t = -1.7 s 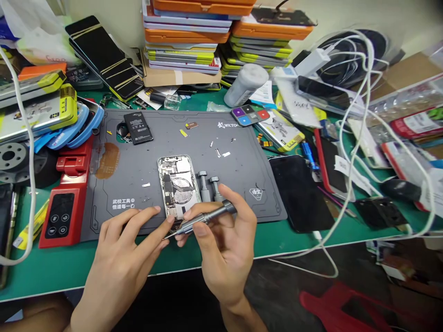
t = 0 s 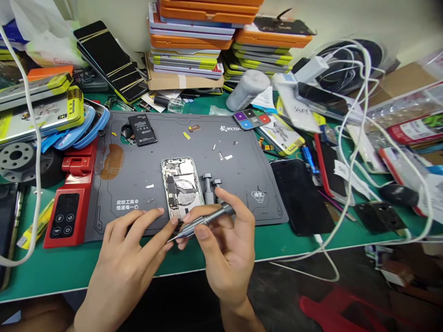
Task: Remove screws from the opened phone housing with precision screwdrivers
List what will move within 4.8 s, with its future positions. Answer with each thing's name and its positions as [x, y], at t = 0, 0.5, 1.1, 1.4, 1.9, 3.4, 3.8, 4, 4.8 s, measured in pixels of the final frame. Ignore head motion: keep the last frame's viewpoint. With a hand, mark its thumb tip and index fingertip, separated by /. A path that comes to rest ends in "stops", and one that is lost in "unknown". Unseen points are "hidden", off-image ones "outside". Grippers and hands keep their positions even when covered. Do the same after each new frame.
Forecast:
gray precision screwdriver: [204, 221] [251, 247] [203, 220] [194, 227] [192, 223] [202, 189] [235, 200] [177, 213] [152, 215]
left hand: [159, 237]/[174, 221] [161, 237]/[174, 220] [159, 235]/[172, 221] [159, 238]/[173, 222] [156, 240]/[172, 222] [158, 237]/[169, 215] [152, 243]/[169, 226] [146, 247]/[159, 245] [132, 254]/[143, 270]
right hand: [199, 225]/[217, 193] [206, 232]/[242, 211] [191, 223]/[213, 206] [202, 230]/[209, 220] [208, 224]/[206, 215] [200, 187]/[204, 189] [226, 200]/[225, 196] [187, 215]/[184, 197] [156, 223]/[141, 207]

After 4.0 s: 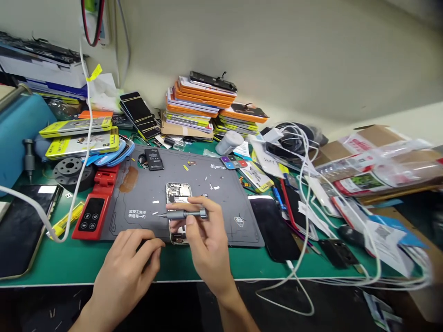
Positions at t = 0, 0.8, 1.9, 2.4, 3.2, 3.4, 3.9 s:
gray precision screwdriver: [183, 215] [164, 217] [194, 222] [187, 223] stops
left hand: [155, 245]/[164, 246] [145, 246]/[152, 262] [154, 246]/[157, 240] [155, 246]/[158, 246] [151, 248]/[159, 249] [152, 249]/[159, 250] [153, 252]/[161, 254]
right hand: [190, 217]/[189, 205] [166, 225]/[159, 209] [192, 220]/[202, 197] [182, 225]/[191, 197] [183, 226]/[189, 197] stops

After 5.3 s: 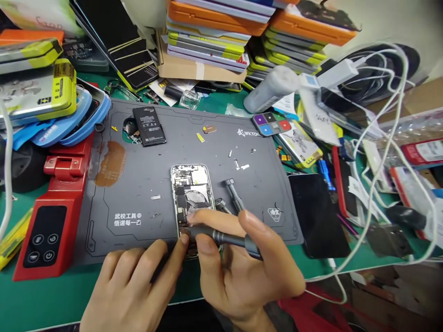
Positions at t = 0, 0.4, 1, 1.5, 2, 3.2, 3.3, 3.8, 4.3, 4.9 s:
gray precision screwdriver: [223, 239] [219, 249] [213, 266] [211, 273] [208, 270] [227, 273] [245, 285] [355, 276] [284, 242] [237, 256]
small narrow metal bracket: [155, 215] [155, 215] [155, 215] [155, 215] [155, 215] [162, 234] [172, 238] [185, 244] hidden hidden
left hand: [166, 275]/[180, 243] [165, 269]/[181, 243] [141, 237]/[148, 225] [136, 237]/[140, 227] [137, 238]/[140, 229] [158, 246]/[155, 239] [167, 252]/[165, 246] [181, 252]/[183, 248] [160, 265]/[166, 261] [142, 288]/[144, 271]

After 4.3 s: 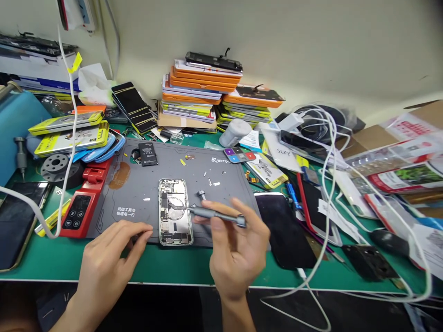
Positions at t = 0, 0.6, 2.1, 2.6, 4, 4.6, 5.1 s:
gray precision screwdriver: [211, 214] [185, 221] [174, 225] [174, 224] [174, 225] [177, 225] [195, 227]
left hand: [146, 233]/[149, 231] [132, 240]/[135, 237] [141, 246]/[145, 248] [140, 246]/[146, 248] [143, 253]/[148, 252] [141, 252]/[150, 247] [145, 244]/[163, 230]
right hand: [215, 221]/[230, 205] [197, 215]/[198, 195] [172, 231]/[190, 200] [172, 230]/[190, 198] [176, 233]/[192, 197] [179, 229]/[193, 195] [187, 235]/[207, 216]

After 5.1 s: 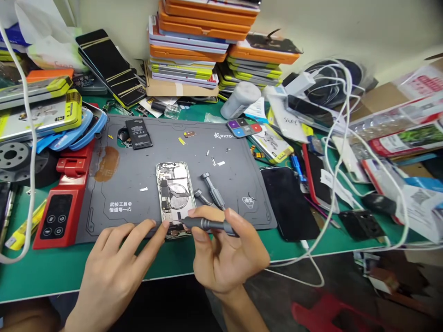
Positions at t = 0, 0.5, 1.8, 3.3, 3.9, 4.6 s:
gray precision screwdriver: [208, 225] [203, 222] [192, 225] [174, 221] [175, 224] [172, 229]
left hand: [146, 241]/[165, 225] [145, 244]/[164, 224] [148, 242]/[165, 224] [140, 252]/[146, 240] [138, 251]/[148, 253] [144, 265]/[154, 255]
right hand: [195, 231]/[227, 214] [193, 231]/[217, 209] [200, 229]/[207, 218] [176, 226]/[191, 187] [172, 230]/[188, 191] [182, 229]/[191, 185]

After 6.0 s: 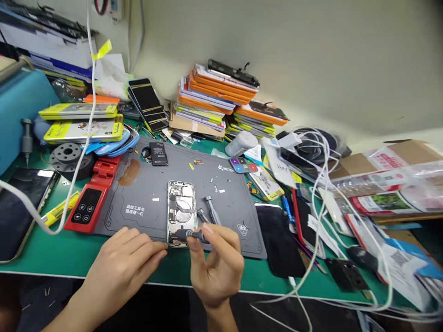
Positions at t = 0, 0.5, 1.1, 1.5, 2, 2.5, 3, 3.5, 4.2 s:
gray precision screwdriver: [190, 236] [194, 233] [199, 230] [197, 231] [213, 233] [223, 230] [223, 229] [221, 226] [180, 204]
small silver metal plate: [156, 199] [156, 199] [158, 204] [159, 214] [161, 228] [176, 223] [177, 222] [175, 221] hidden
left hand: [160, 250]/[164, 250] [151, 197]/[147, 201] [152, 207]/[148, 206] [156, 209]/[155, 216] [155, 230]/[157, 225] [174, 222]/[167, 223] [175, 224]/[171, 222] [167, 224]/[172, 221] [157, 230]/[158, 234]
right hand: [194, 240]/[206, 231] [188, 237]/[208, 225] [191, 237]/[212, 219] [191, 236]/[212, 218] [204, 238]/[236, 222] [215, 239]/[249, 223] [215, 238]/[250, 220] [216, 234]/[246, 217] [190, 214]/[192, 217]

